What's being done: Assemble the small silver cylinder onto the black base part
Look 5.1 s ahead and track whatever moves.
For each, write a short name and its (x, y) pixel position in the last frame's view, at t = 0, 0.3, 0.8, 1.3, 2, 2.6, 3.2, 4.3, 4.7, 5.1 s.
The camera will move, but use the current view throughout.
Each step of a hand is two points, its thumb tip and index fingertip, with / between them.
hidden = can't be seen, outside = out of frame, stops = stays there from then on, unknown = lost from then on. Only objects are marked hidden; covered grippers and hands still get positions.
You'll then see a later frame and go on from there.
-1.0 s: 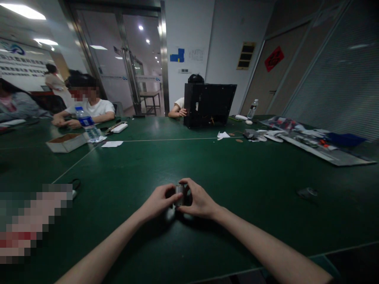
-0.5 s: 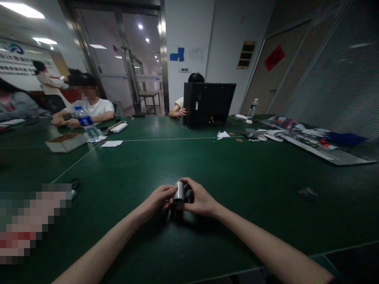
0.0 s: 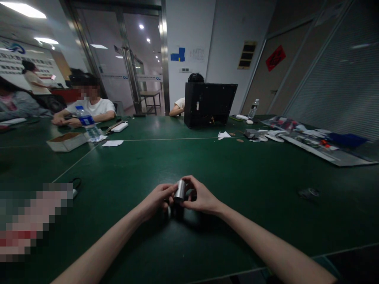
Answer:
large silver metal cylinder: (180, 191) (180, 190) (179, 192) (179, 192) (181, 194) (182, 192) (180, 190) (179, 199) stops
left hand: (180, 185)/(181, 194) (180, 186)/(181, 194) (178, 184)/(179, 199) (181, 188)/(181, 197) (178, 185)/(184, 193) (181, 190)/(183, 192) (179, 187)/(182, 192) (184, 209)/(186, 196) stops
right hand: (180, 206)/(181, 183) (182, 205)/(181, 182) (181, 197)/(179, 187) (179, 204)/(178, 183) (180, 210)/(180, 185) (180, 212)/(180, 182) (180, 203)/(181, 183) (181, 197)/(179, 193) (182, 192)/(181, 194) (191, 198)/(188, 199)

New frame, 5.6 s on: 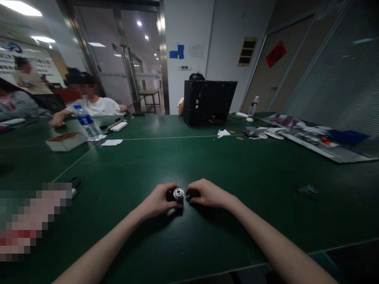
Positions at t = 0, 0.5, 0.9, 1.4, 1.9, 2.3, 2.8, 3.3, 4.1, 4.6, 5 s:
large silver metal cylinder: (179, 196) (177, 197) (232, 192) (349, 218) stops
tiny silver metal piece: (188, 197) (188, 198) (188, 199) (188, 199) (188, 199) (188, 199) (184, 193) (180, 186) (181, 185) (177, 186) (177, 185)
left hand: (182, 207)/(183, 195) (181, 209)/(181, 193) (183, 213)/(181, 192) (183, 213)/(181, 192) (183, 213)/(181, 193) (183, 214)/(181, 193) (183, 213)/(180, 194) (183, 214)/(181, 192) (182, 213)/(181, 194) (182, 214)/(181, 192) (181, 213)/(182, 187)
right hand: (192, 201)/(187, 198) (179, 206)/(176, 193) (230, 196)/(230, 187) (334, 211)/(353, 215) (307, 197)/(333, 188) (192, 205)/(186, 192) (178, 198)/(177, 197) (180, 182)/(180, 184) (181, 179)/(182, 186) (179, 189)/(177, 184) (180, 183)/(175, 186)

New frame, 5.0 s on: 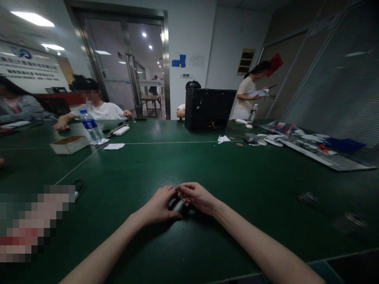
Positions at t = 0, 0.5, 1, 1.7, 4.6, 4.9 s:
left hand: (182, 219)/(183, 193) (182, 219)/(183, 193) (181, 219)/(184, 191) (182, 218)/(182, 195) (184, 217)/(182, 200) (184, 217)/(182, 201)

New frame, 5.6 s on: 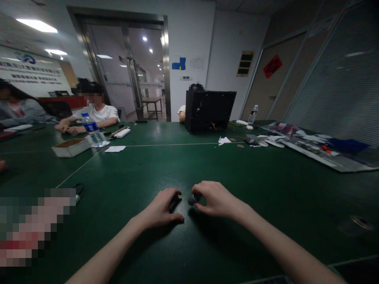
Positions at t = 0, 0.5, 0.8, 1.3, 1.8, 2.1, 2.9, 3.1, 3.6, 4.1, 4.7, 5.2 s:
small dark grey metal part: (194, 199) (182, 204) stops
left hand: (185, 221)/(183, 196) (183, 215)/(181, 203) (183, 214)/(181, 203) (181, 207)/(181, 200) (182, 198)/(184, 202) (182, 198)/(183, 203) (182, 196)/(184, 202) (180, 197)/(186, 198) stops
right hand: (197, 204)/(195, 197) (183, 212)/(180, 203) (184, 212)/(180, 203) (185, 210)/(179, 195) (184, 214)/(179, 190) stops

